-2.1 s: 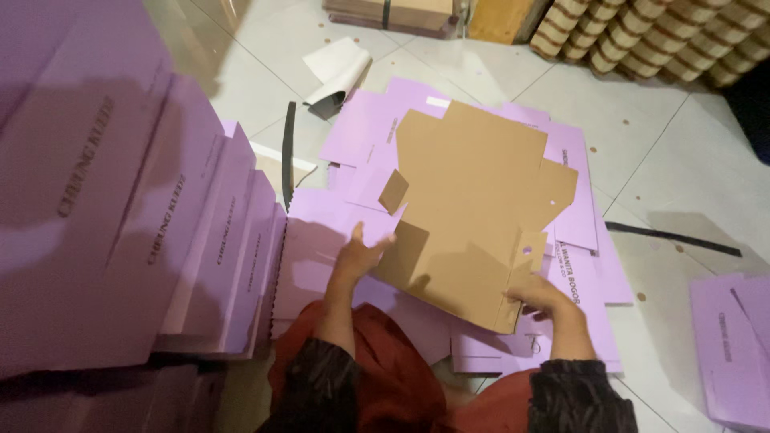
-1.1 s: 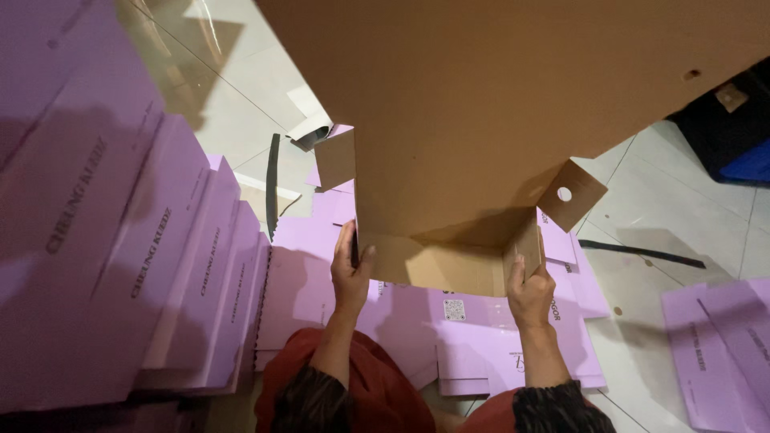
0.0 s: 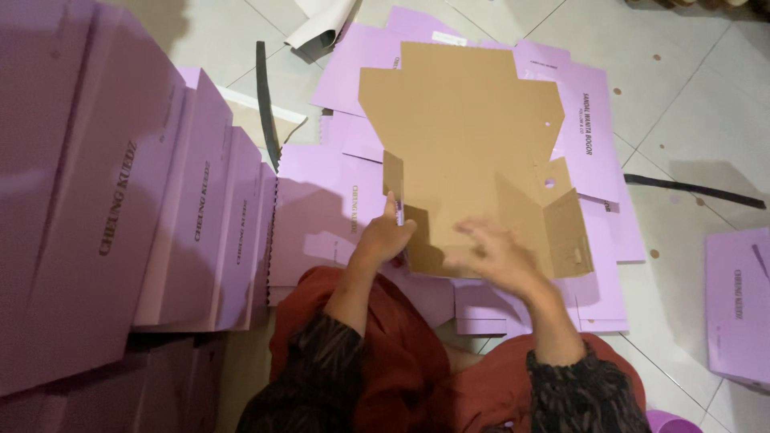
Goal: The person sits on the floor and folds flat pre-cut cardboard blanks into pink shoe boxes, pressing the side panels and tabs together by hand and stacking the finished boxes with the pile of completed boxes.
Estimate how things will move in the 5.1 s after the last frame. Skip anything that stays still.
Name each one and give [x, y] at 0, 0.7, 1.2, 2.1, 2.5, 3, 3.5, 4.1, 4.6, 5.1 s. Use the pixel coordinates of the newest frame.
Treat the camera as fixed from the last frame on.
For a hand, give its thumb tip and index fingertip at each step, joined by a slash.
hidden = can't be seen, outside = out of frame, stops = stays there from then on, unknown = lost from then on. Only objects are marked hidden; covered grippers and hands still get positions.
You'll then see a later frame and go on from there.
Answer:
pink and brown cardboard box blank: [475, 156] [477, 146] [425, 134] [421, 140] [424, 139] [414, 133] [414, 130] [409, 138] [481, 145] [555, 201]
left hand: [410, 224]/[383, 192] [450, 240]/[453, 216] [457, 226]/[450, 217] [465, 250]/[473, 240] [474, 261]/[472, 261] [470, 243]/[478, 210] [465, 236]/[460, 243] [455, 248]/[441, 237] [458, 252]/[437, 252] [453, 249]/[444, 250]
right hand: [450, 264]/[460, 223] [471, 273]/[464, 248] [500, 241]/[513, 228] [504, 243]/[522, 237] [492, 229]/[505, 222] [481, 249]/[471, 201] [476, 257]/[515, 237] [474, 257]/[480, 258] [455, 274]/[461, 277] [444, 268]/[448, 271]

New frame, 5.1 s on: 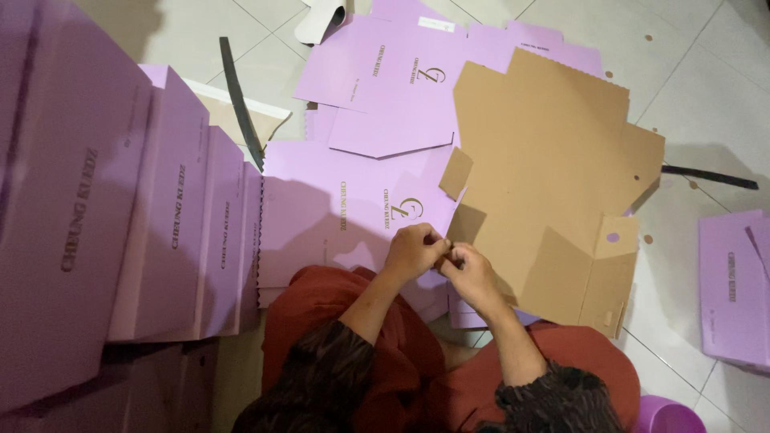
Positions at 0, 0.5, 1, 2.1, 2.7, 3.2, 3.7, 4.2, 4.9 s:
pink and brown cardboard box blank: [547, 190] [532, 183] [535, 183] [526, 183] [527, 183] [530, 181] [534, 180] stops
left hand: [446, 242]/[437, 243] [438, 234]/[429, 243] [432, 246]/[432, 241] [425, 238]/[415, 242] [407, 231]/[399, 237] [425, 243]/[414, 250] [437, 250]/[430, 254] [447, 257]/[441, 260] [449, 260]/[443, 261]
right hand: [437, 262]/[442, 264] [433, 258]/[434, 260] [438, 255]/[436, 257] [426, 254]/[428, 259] [426, 251]/[432, 258] [436, 255]/[438, 262] [455, 261]/[454, 265] stops

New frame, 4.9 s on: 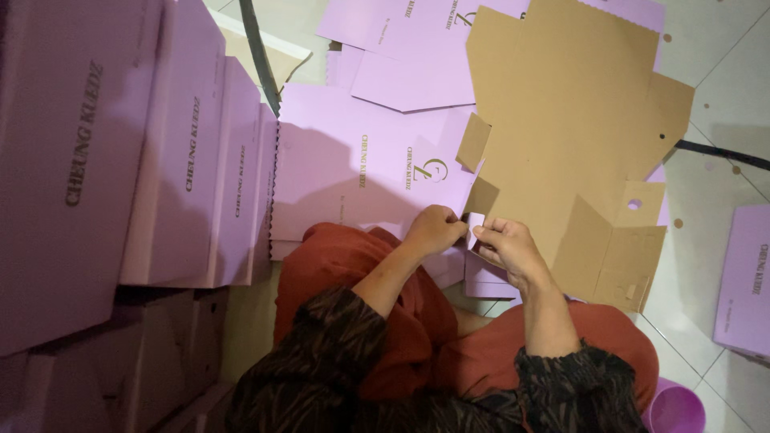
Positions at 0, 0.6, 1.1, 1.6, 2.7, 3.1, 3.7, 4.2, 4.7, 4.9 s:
left hand: [464, 228]/[457, 228] [464, 233]/[455, 232] [465, 240]/[457, 234] [462, 237]/[452, 237] [468, 238]/[459, 238] [469, 240]/[458, 241] [468, 242]/[460, 241] [470, 246]/[459, 247] stops
right hand: [475, 229]/[474, 231] [474, 243]/[472, 241] [476, 246]/[474, 243] [480, 240]/[478, 238] [482, 239]/[480, 239] stops

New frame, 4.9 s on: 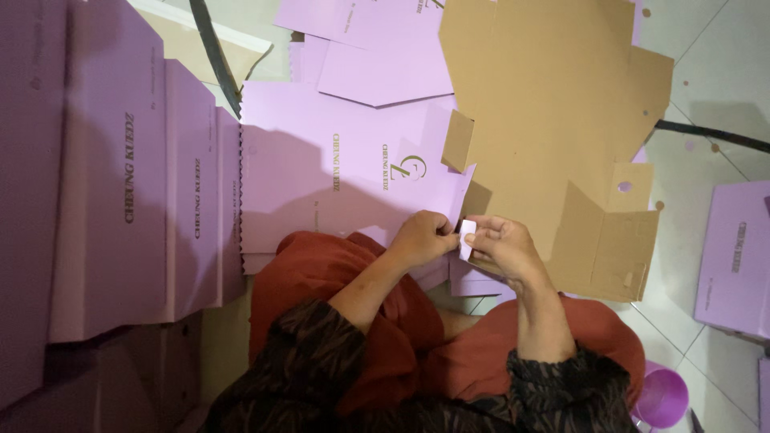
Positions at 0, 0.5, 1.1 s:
right hand: [470, 237]/[467, 222] [469, 239]/[466, 225] [468, 239]/[464, 242]

